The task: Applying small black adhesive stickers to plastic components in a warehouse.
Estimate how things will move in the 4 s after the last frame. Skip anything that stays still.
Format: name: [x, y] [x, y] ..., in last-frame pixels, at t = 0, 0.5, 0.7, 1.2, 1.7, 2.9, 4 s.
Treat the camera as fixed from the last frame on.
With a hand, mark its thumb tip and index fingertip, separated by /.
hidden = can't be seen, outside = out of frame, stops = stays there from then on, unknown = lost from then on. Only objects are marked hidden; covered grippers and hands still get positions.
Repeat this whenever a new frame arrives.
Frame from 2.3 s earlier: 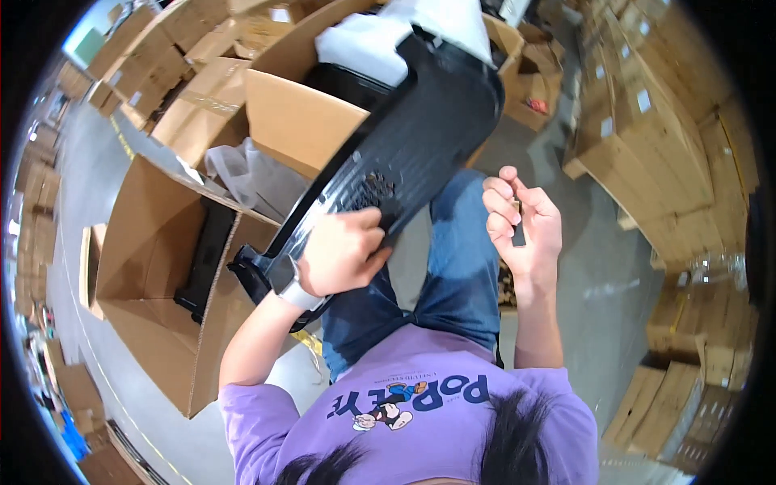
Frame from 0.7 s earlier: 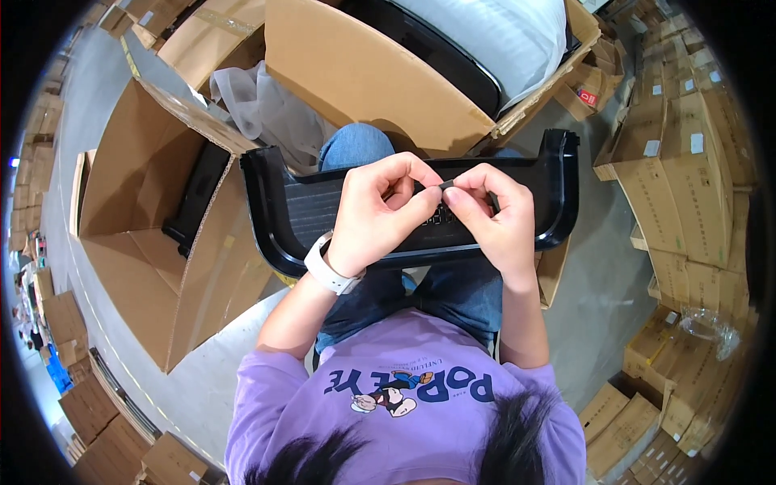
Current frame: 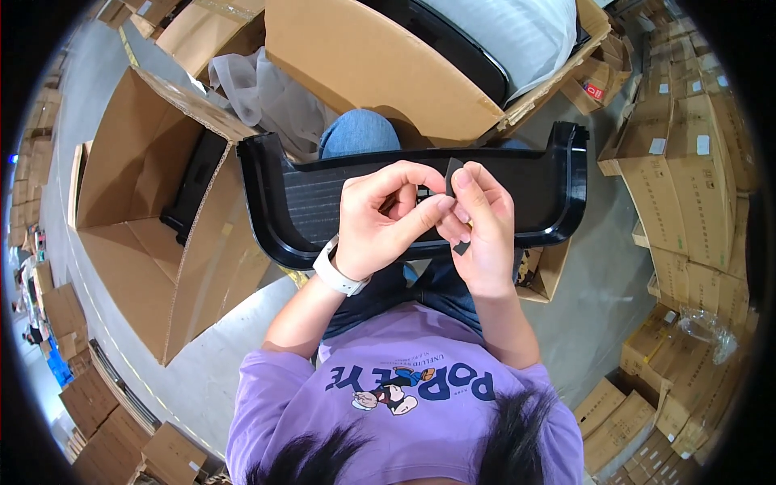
small black sticker: [453, 173] [442, 179] [441, 180] [441, 180] [438, 179] hidden [430, 204]
small black sticker: [462, 246] [450, 255] [452, 257] [450, 256] [441, 255] hidden hidden
left hand: [443, 203]/[440, 185] [434, 200]/[434, 188] [437, 204]/[437, 192] [431, 204]/[430, 193] [429, 197]/[430, 191] [404, 184]/[397, 188] [417, 202]/[416, 222]
right hand: [465, 173]/[460, 190] [454, 175]/[450, 203] [453, 178]/[452, 205] [450, 181]/[454, 205] [447, 179]/[447, 203] [430, 168]/[426, 154] [443, 219]/[444, 214]

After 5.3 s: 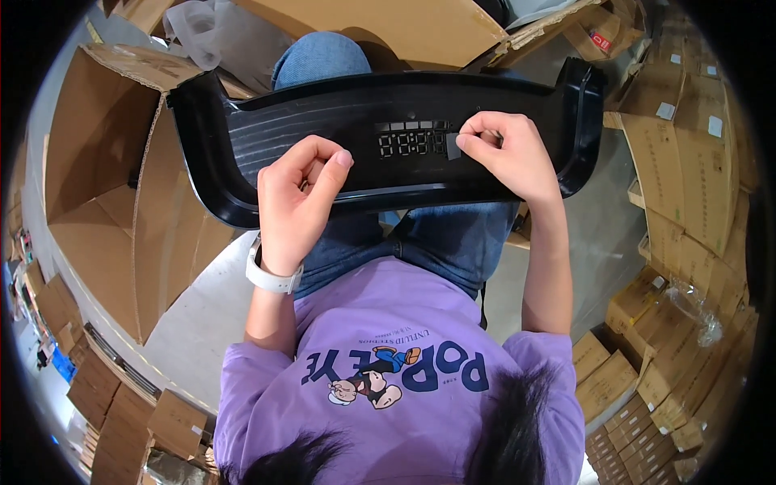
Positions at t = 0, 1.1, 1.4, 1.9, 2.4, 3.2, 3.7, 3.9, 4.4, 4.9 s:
black plastic console panel: [394, 139] [393, 141] [394, 131] [346, 45] [82, 138] [177, 156] [201, 161] [195, 158] stops
small black sticker: [453, 145] [450, 142] [464, 141] [492, 121] hidden hidden hidden hidden hidden hidden
left hand: [344, 157]/[342, 164] [283, 175]/[286, 179] [409, 272]/[402, 265] [405, 144]/[413, 99] [90, 178]/[102, 162] [163, 194]/[167, 196] [199, 183]/[204, 181] [216, 152]/[217, 164] [219, 149]/[215, 154] [224, 135]/[216, 142]
right hand: [465, 139]/[471, 143] [460, 170]/[478, 158] [488, 86]/[515, 85] [599, 71]/[606, 67] unknown

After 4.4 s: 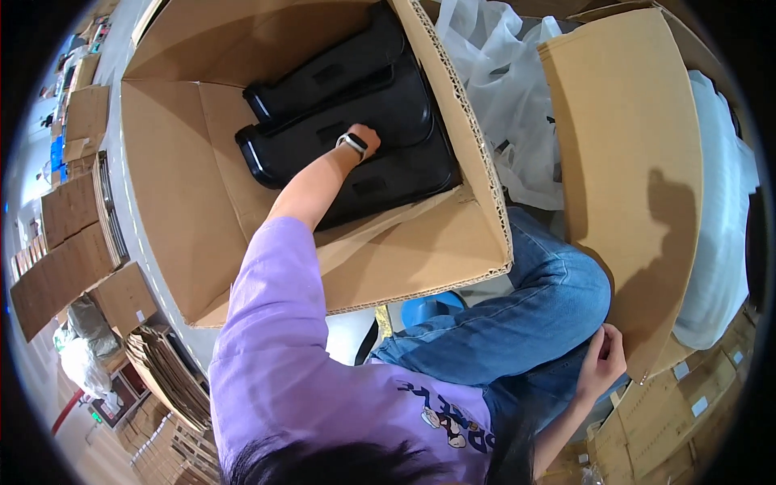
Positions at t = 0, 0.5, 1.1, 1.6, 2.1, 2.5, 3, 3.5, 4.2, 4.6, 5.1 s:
black plastic console panel: [339, 131] [340, 130] [351, 124] [342, 158] [342, 158] [342, 158] [342, 158] [342, 158] hidden hidden hidden
black plastic console panel: [690, 288] [690, 288] [690, 288] [690, 288] [650, 174] [738, 234] [691, 452] [561, 363] [573, 415] stops
small black sticker: hidden hidden [601, 374] [643, 384] hidden hidden hidden [545, 463] [583, 442] [585, 431] [585, 419]
left hand: [371, 148]/[362, 147] [388, 143]/[375, 140] [387, 90]/[374, 83] [621, 361]/[617, 351] [666, 348]/[663, 350] [665, 345]/[668, 337] [614, 431]/[608, 401] [428, 273]/[434, 264] [565, 444]/[573, 443] [584, 428]/[583, 423] [585, 414]/[581, 412]
right hand: [605, 328]/[604, 327] [614, 320]/[614, 319] [638, 338]/[634, 338] [687, 352]/[687, 343] [672, 200]/[675, 207] [750, 278]/[745, 279] [685, 454]/[673, 460] [579, 442]/[559, 447] [622, 421]/[616, 428] [605, 444]/[599, 419] [588, 433]/[594, 414]

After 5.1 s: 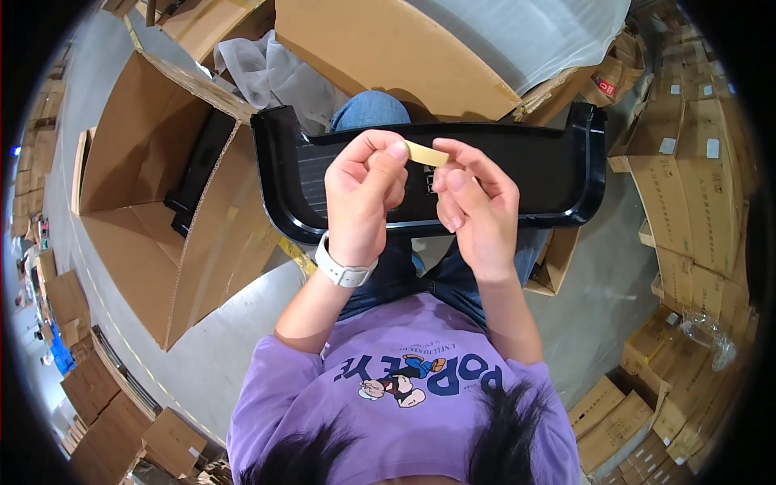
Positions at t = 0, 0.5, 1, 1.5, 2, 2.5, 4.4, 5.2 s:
small black sticker: [426, 154] [427, 154] [424, 172] [434, 176] [441, 195] [515, 177] [488, 182] [480, 188]
yellow backing paper strip: hidden hidden hidden hidden hidden [394, 187] [395, 223] hidden
left hand: [397, 143]/[405, 151] [429, 184]/[427, 172] [430, 188]/[428, 180] [437, 188]/[434, 183] [431, 200]/[429, 200] [383, 196]/[380, 199] [390, 216]/[382, 219] [305, 213]/[295, 233]
right hand: [462, 167]/[441, 147] [444, 187]/[439, 160] [442, 195]/[439, 172] [447, 200]/[445, 179] [444, 208]/[443, 183] [525, 185]/[525, 180] [490, 201]/[495, 197] [429, 184]/[423, 176]

